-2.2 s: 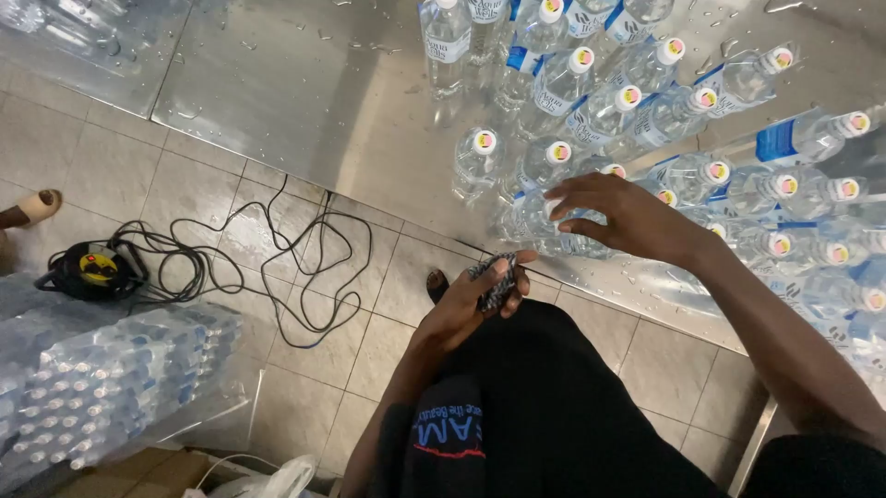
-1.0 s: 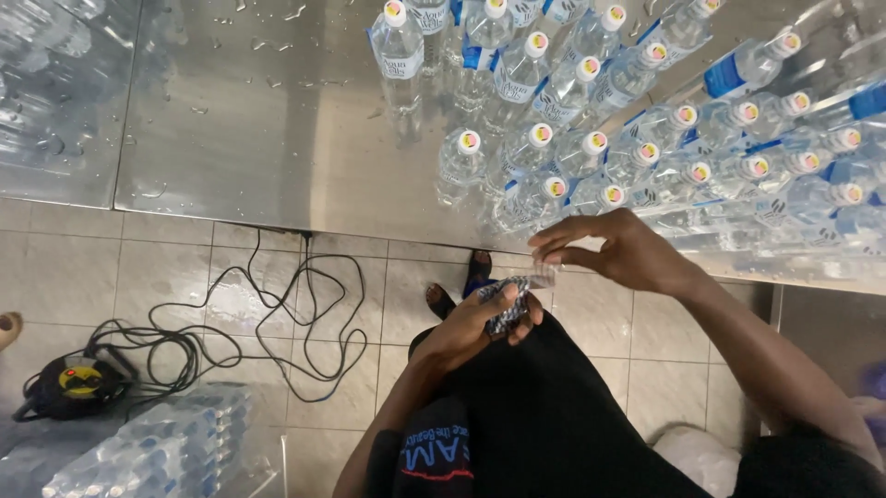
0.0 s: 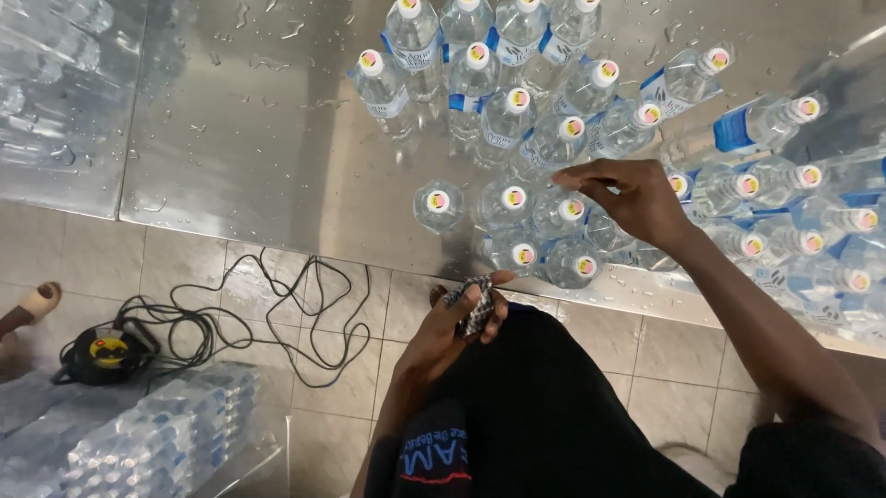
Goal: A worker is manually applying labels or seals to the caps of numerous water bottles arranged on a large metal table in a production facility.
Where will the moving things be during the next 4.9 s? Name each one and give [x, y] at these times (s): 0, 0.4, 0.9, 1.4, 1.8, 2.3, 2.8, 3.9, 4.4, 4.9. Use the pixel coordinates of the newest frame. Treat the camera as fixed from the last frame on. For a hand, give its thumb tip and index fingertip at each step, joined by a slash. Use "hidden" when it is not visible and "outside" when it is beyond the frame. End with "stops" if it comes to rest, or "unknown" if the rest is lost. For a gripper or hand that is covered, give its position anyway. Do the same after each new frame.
bundle of printed plastic cap seals: [475, 304] [485, 294] [472, 297] [442, 290] [419, 290] [408, 290] [410, 291] [468, 297] [447, 295] [449, 294]
clear plastic cap seal: [561, 190] [567, 185] [576, 185] [576, 189] [578, 205] [577, 203] hidden hidden hidden hidden
clear plastic cap seal: hidden hidden hidden hidden hidden hidden hidden [504, 240] [607, 57] [604, 66]
left hand: [475, 287]/[507, 277] [485, 278]/[515, 266] [468, 278]/[499, 264] [438, 273]/[472, 260] [416, 276]/[456, 265] [408, 274]/[450, 261] [411, 272]/[455, 258] [470, 278]/[511, 275] [446, 275]/[487, 264] [448, 272]/[489, 263]
right hand: [577, 185]/[558, 174] [585, 181]/[561, 174] [578, 185]/[569, 175] [580, 190]/[574, 174] [579, 202]/[582, 191] [581, 222]/[578, 199] [578, 220]/[556, 198] [518, 246]/[501, 223] [616, 50]/[602, 35] [603, 87]/[609, 57]

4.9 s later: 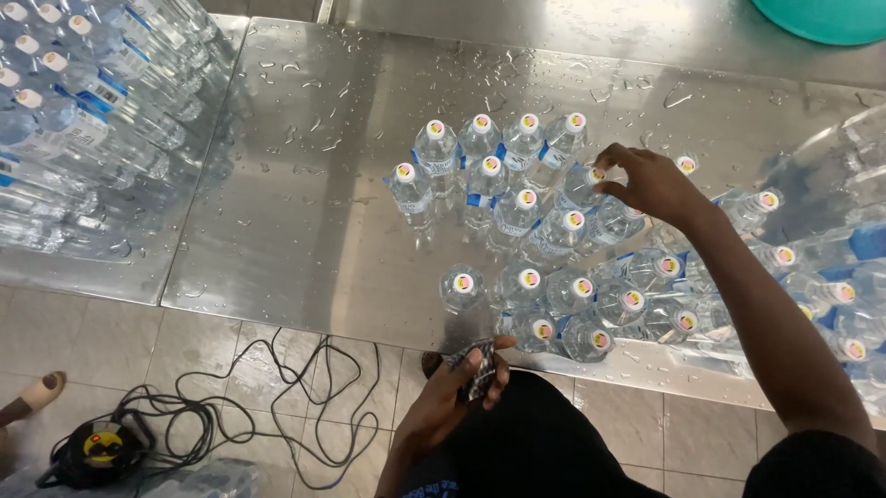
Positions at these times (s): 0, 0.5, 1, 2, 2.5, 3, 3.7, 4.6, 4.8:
bundle of printed plastic cap seals: [479, 371] [497, 362] [491, 359] [445, 370] [470, 358] [479, 366] [443, 363] [433, 389] [424, 391]
clear plastic cap seal: hidden hidden [538, 214] [574, 120] [525, 198] [490, 325] hidden hidden [529, 120]
left hand: [479, 349]/[513, 341] [503, 346]/[527, 360] [494, 340]/[529, 332] [439, 353]/[471, 337] [464, 339]/[502, 325] [481, 343]/[521, 334] [428, 332]/[465, 326] [423, 369]/[461, 344] [411, 375]/[453, 352]
right hand: [596, 190]/[599, 167] [515, 360]/[486, 328] [553, 214]/[544, 201] [577, 131]/[566, 109] [542, 216]/[515, 186] [500, 323]/[479, 309] [492, 282]/[468, 282] [526, 169]/[519, 168] [539, 110]/[531, 100]

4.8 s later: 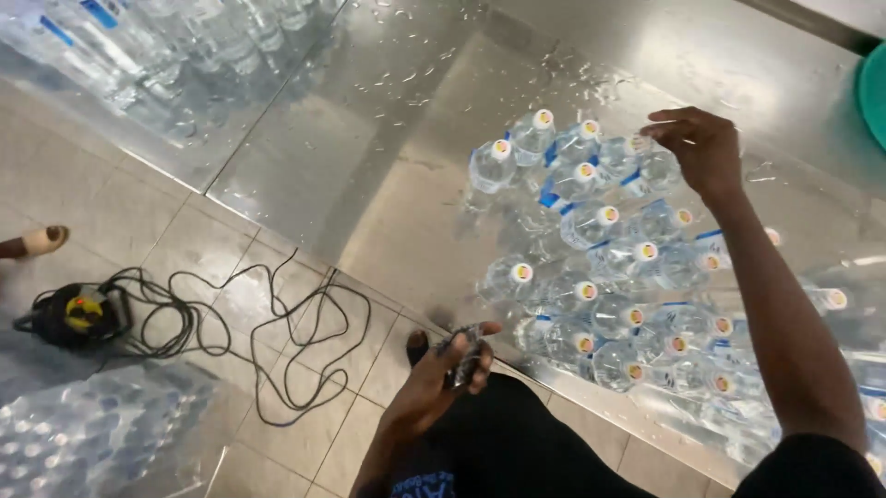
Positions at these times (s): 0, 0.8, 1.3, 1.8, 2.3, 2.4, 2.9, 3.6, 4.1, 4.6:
bundle of printed plastic cap seals: [465, 356] [471, 351] [496, 342] [521, 348] [496, 345] [494, 345] [497, 344] [530, 360] [529, 354] [512, 348]
clear plastic cap seal: hidden hidden hidden [543, 327] [612, 198] [613, 207] [611, 213] hidden hidden hidden
left hand: [462, 335]/[500, 330] [471, 330]/[503, 324] [497, 323]/[534, 322] [529, 328]/[557, 340] [499, 325]/[536, 326] [497, 324]/[531, 325] [500, 325]/[534, 325] [542, 342]/[563, 362] [536, 337]/[566, 345] [518, 326]/[547, 332]
right hand: [654, 133]/[651, 121] [635, 157]/[641, 131] [601, 195]/[599, 157] [552, 334]/[541, 308] [619, 196]/[611, 186] [623, 206]/[612, 194] [611, 225]/[617, 205] [545, 357]/[547, 336] [614, 294]/[602, 275] [657, 257]/[646, 242]

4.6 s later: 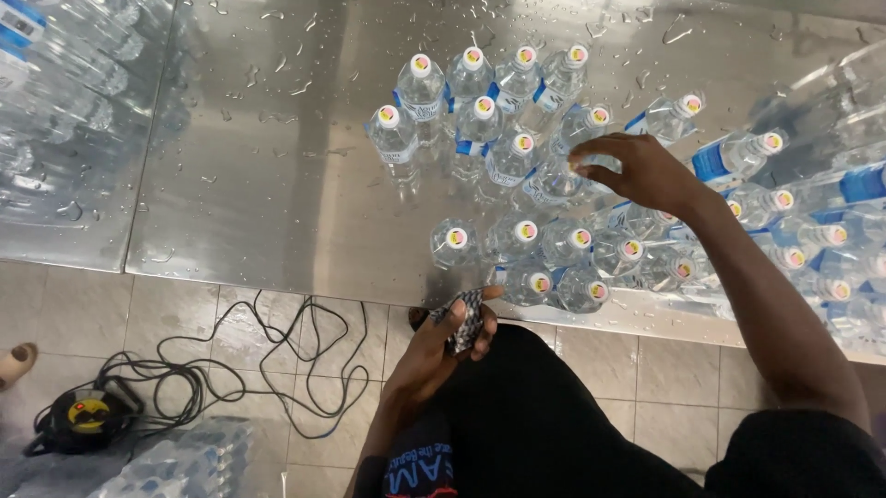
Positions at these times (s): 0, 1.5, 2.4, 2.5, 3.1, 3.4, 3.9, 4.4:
bundle of printed plastic cap seals: [465, 321] [463, 320] [445, 324] [446, 324] [458, 334] [435, 324] [413, 327] [413, 328]
left hand: [461, 300]/[497, 290] [465, 300]/[497, 289] [445, 303]/[478, 289] [448, 303]/[480, 289] [466, 313]/[498, 301] [429, 301]/[461, 282] [402, 306]/[436, 287] [401, 307]/[435, 286]
right hand: [582, 171]/[567, 159] [522, 213]/[505, 194] [530, 244]/[510, 217] [530, 245]/[513, 220] [480, 313]/[465, 298] [471, 244]/[453, 222] [461, 236]/[441, 230] [464, 249]/[451, 236]

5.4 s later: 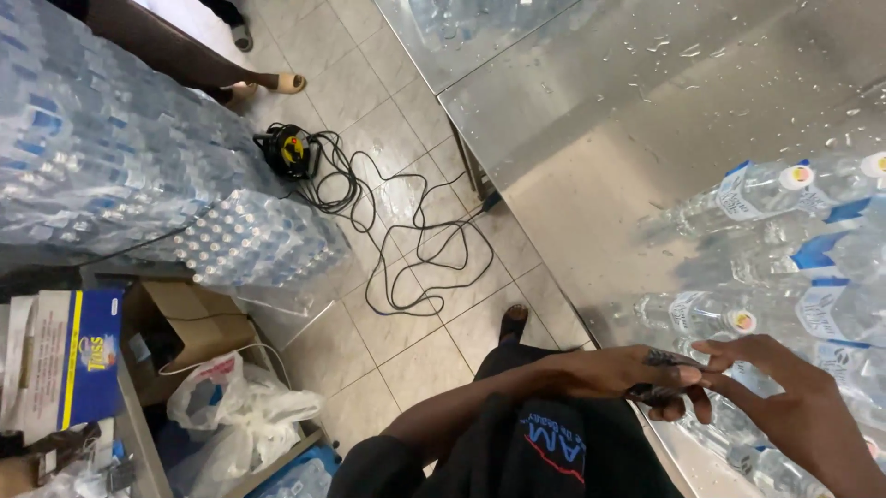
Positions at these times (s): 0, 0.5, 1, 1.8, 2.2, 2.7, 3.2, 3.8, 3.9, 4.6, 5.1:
bundle of printed plastic cap seals: [662, 379] [657, 377] [632, 372] [632, 369] [644, 378] [677, 391] [566, 273] [543, 239] [553, 242] [609, 257] [607, 249]
left hand: [696, 373]/[706, 415] [689, 369]/[721, 385] [654, 356]/[679, 371] [649, 352]/[677, 365] [676, 364]/[708, 378] [710, 384]/[739, 411] [586, 253]/[615, 280] [558, 219]/[588, 245] [571, 222]/[600, 248] [638, 240]/[660, 268] [635, 233]/[660, 258]
right hand: [707, 387]/[700, 346] [753, 388]/[746, 356] outside outside [821, 336]/[835, 305] [735, 396]/[731, 364] outside outside outside outside outside

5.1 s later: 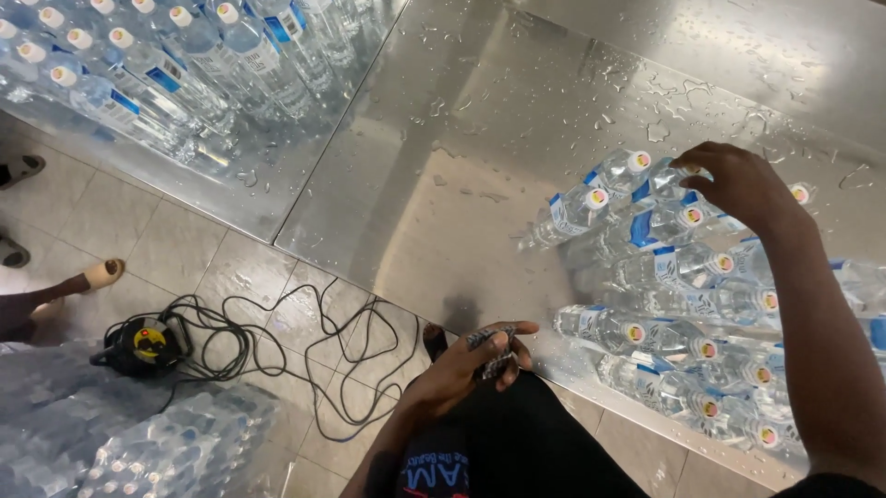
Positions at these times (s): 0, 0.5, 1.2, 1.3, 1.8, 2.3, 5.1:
bundle of printed plastic cap seals: [494, 353] [513, 347] [502, 343] [493, 345] [475, 344] [479, 340] [249, 385]
left hand: [507, 333]/[537, 330] [529, 328]/[561, 327] [510, 321]/[543, 323] [502, 322]/[533, 322] [478, 323]/[513, 321] [484, 320]/[514, 320] [231, 361]/[279, 342]
right hand: [686, 181]/[672, 166] [611, 272]/[597, 237] [648, 159]/[642, 146] [647, 130]/[642, 113] [631, 170]/[636, 163] [625, 175]/[611, 155] [373, 318]/[348, 293]

